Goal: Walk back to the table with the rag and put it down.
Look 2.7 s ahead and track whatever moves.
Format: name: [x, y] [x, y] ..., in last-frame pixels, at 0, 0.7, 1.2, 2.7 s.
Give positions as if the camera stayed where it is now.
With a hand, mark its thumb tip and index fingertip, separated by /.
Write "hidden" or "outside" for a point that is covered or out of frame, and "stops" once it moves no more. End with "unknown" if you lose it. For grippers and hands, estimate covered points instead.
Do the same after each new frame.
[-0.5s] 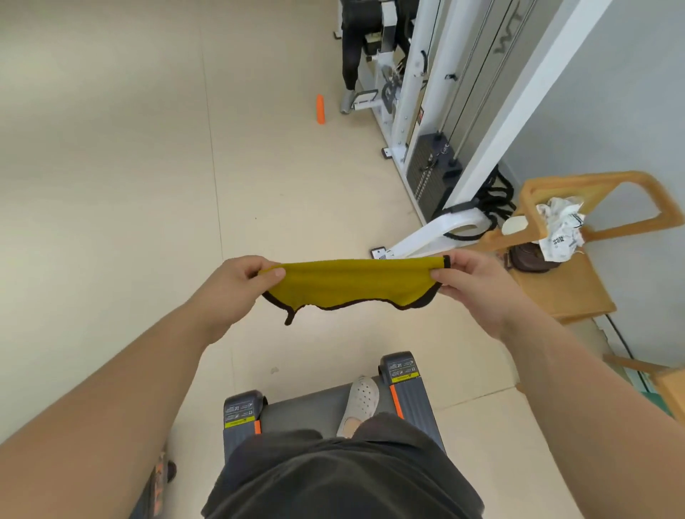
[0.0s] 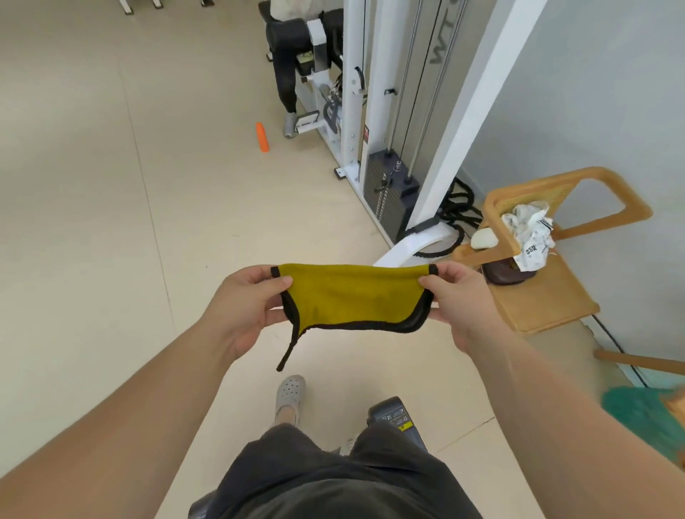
yellow rag with black trim: [355, 295] [388, 241] [547, 251] outside
left hand: [287, 281]/[295, 277] [391, 226]/[397, 231] [557, 218]/[563, 226] outside
right hand: [424, 281]/[418, 276] [395, 238]/[388, 226] [569, 237]/[551, 243] outside

